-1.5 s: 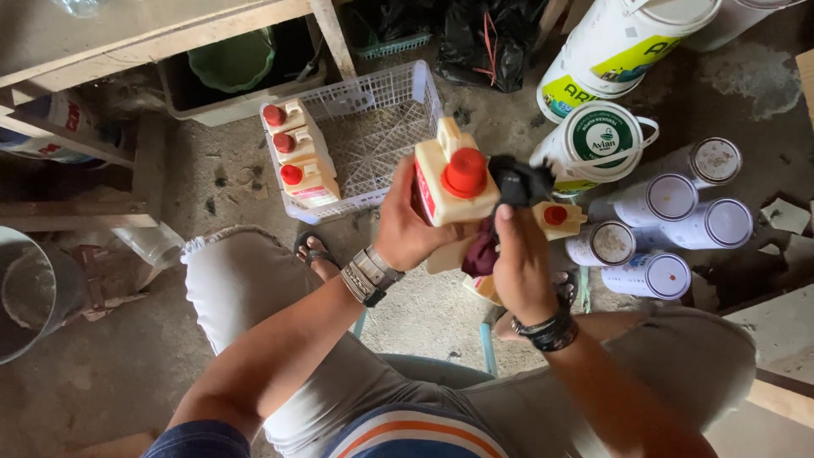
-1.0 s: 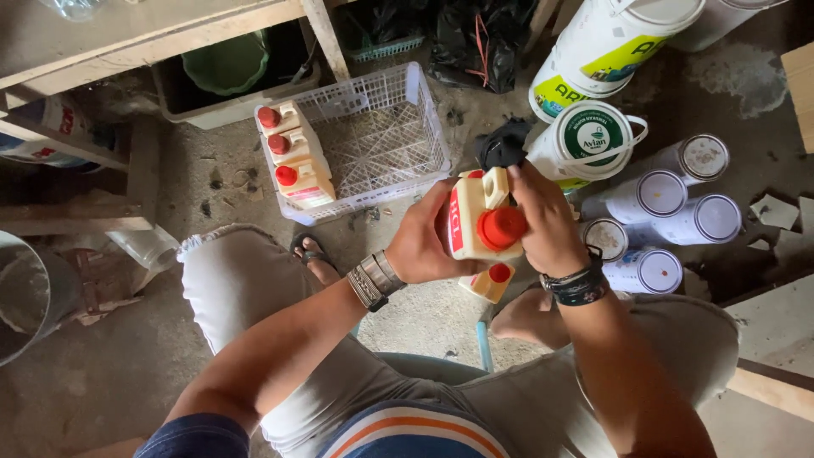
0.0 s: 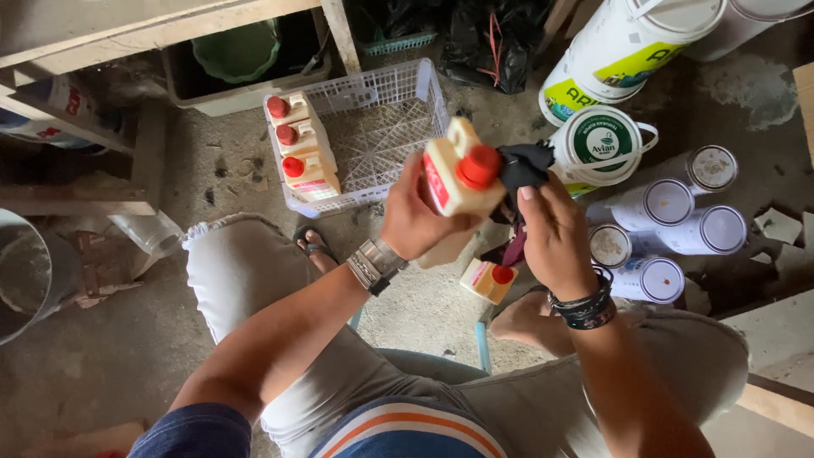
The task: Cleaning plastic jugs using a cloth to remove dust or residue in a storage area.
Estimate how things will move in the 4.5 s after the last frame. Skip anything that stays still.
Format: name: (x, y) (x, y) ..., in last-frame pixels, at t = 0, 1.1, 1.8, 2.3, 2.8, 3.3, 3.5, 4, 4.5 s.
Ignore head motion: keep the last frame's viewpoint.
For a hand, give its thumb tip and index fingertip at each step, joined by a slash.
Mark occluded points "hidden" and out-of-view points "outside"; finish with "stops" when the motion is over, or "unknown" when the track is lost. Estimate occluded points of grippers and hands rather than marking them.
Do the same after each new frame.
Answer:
cream plastic HCL jug with red cap: (460, 181) (458, 178) (463, 180) (468, 191) (481, 211) (488, 221) (489, 233) (503, 253) (495, 247)
black and maroon cloth: (521, 178) (482, 204) (489, 210) (509, 215) (533, 200) (545, 200) (536, 202) (533, 211) (509, 202)
left hand: (484, 217)/(449, 157) (476, 215)/(437, 160) (479, 207)/(449, 161) (479, 238)/(462, 168) (481, 259)/(476, 181) (492, 275)/(492, 193) (486, 279)/(492, 200) (491, 297)/(504, 219) (492, 286)/(492, 219)
right hand: (530, 190)/(515, 174) (480, 219)/(475, 193) (490, 221)/(478, 200) (508, 217)/(494, 206) (534, 190)/(522, 192) (540, 186)/(541, 186) (529, 195)/(529, 190) (530, 189)/(533, 187) (510, 213)/(518, 215)

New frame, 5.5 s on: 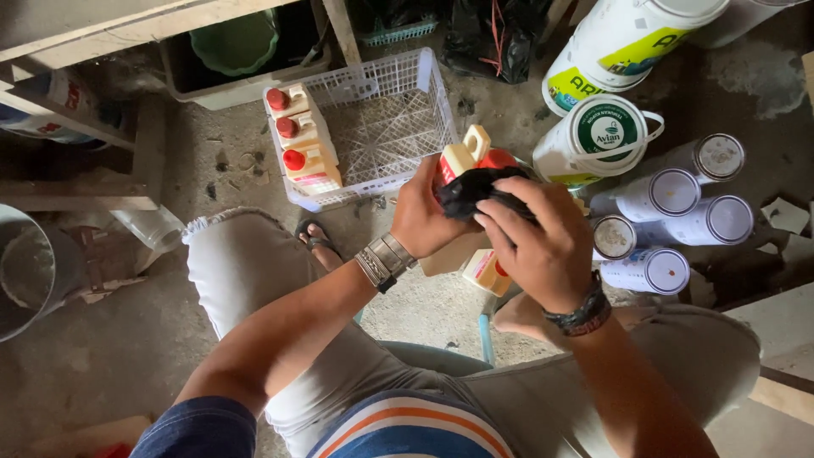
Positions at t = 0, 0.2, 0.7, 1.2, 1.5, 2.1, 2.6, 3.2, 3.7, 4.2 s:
cream plastic HCL jug with red cap: (466, 170) (467, 181) (474, 205) (491, 212) (480, 189) (480, 207) (480, 193) (464, 174) (485, 201) (460, 177)
black and maroon cloth: (481, 192) (521, 167) (484, 184) (507, 173) (549, 167) (493, 181) (511, 161) (507, 188) (511, 130) (479, 259)
left hand: (487, 219)/(457, 159) (488, 214)/(455, 161) (502, 239)/(478, 175) (501, 252)/(476, 180) (491, 233)/(460, 164) (501, 245)/(470, 178) (490, 238)/(461, 170) (489, 217)/(455, 146) (491, 245)/(469, 167) (479, 211)/(444, 149)
right hand: (481, 212)/(481, 201) (531, 178)/(534, 173) (479, 190)/(485, 173) (534, 155)/(523, 145) (581, 175)/(587, 139) (499, 174)/(505, 165) (503, 179)/(514, 158) (520, 218)/(509, 172) (536, 170)/(522, 142) (488, 198)/(500, 166)

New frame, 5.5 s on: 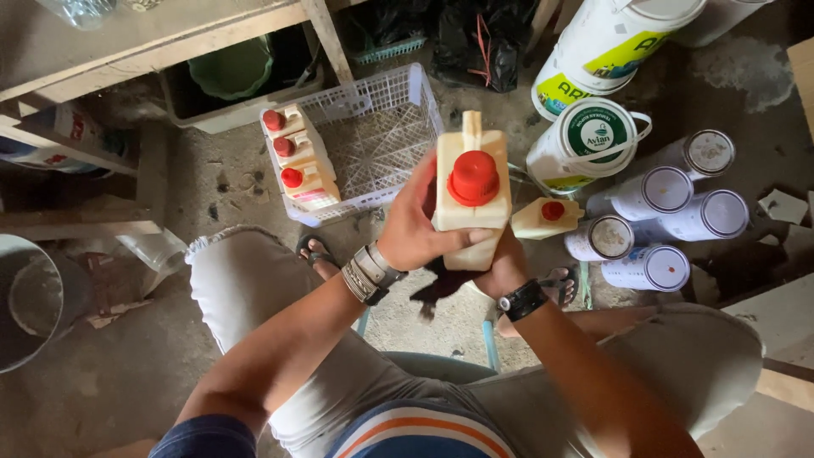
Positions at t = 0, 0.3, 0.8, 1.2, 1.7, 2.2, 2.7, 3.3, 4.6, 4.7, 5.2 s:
cream plastic HCL jug with red cap: (472, 191) (468, 177) (443, 192) (453, 206) (449, 201) (466, 216) (463, 218) (439, 192) (444, 202) (448, 207) (463, 220)
black and maroon cloth: (444, 282) (525, 178) (496, 204) (469, 265) (480, 257) (502, 179) (497, 182) (487, 209) (498, 213) (500, 208) (512, 207)
left hand: (482, 238)/(459, 153) (507, 232)/(443, 159) (462, 221)/(415, 171) (467, 242)/(436, 180) (466, 235)/(432, 176) (484, 258)/(454, 200) (478, 251)/(447, 201) (469, 225)/(429, 174) (476, 245)/(449, 188) (482, 247)/(455, 185) (479, 260)/(450, 202)
right hand: (468, 222)/(506, 185) (470, 220)/(516, 185) (506, 192)/(488, 192) (478, 221)/(487, 205) (488, 209)/(474, 223) (548, 195)/(509, 158) (529, 183)/(518, 169) (490, 192)/(479, 172) (516, 194)/(495, 159) (525, 209)/(511, 155) (539, 200)/(521, 165)

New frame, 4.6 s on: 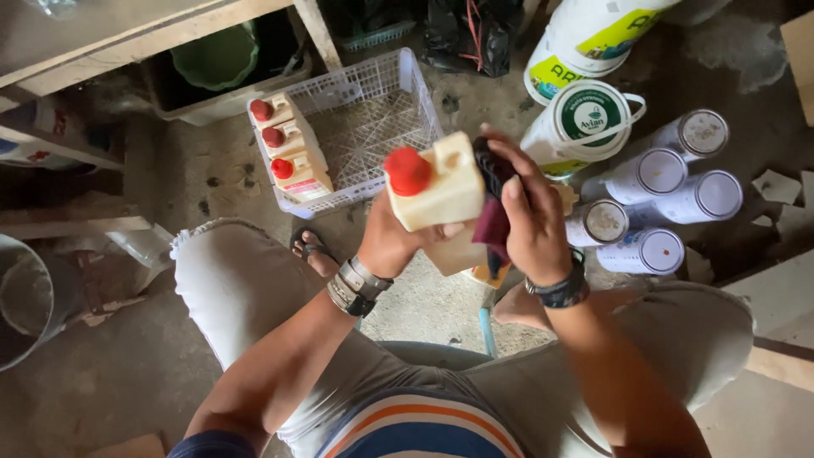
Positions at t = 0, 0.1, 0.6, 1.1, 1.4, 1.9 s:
cream plastic HCL jug with red cap: (438, 188) (442, 193) (458, 206) (434, 189) stops
black and maroon cloth: (492, 197) (495, 192) (507, 192) (480, 210) (478, 231) (470, 241)
left hand: (471, 231)/(443, 174) (477, 233)/(449, 170) (474, 246)/(444, 188) (463, 220)/(423, 168) (454, 217)/(413, 164) (451, 214)/(410, 169)
right hand: (511, 177)/(489, 142) (520, 192)/(505, 137) (534, 184)/(515, 148) (498, 178)/(475, 162) (489, 178)/(479, 180) (498, 183)/(462, 181)

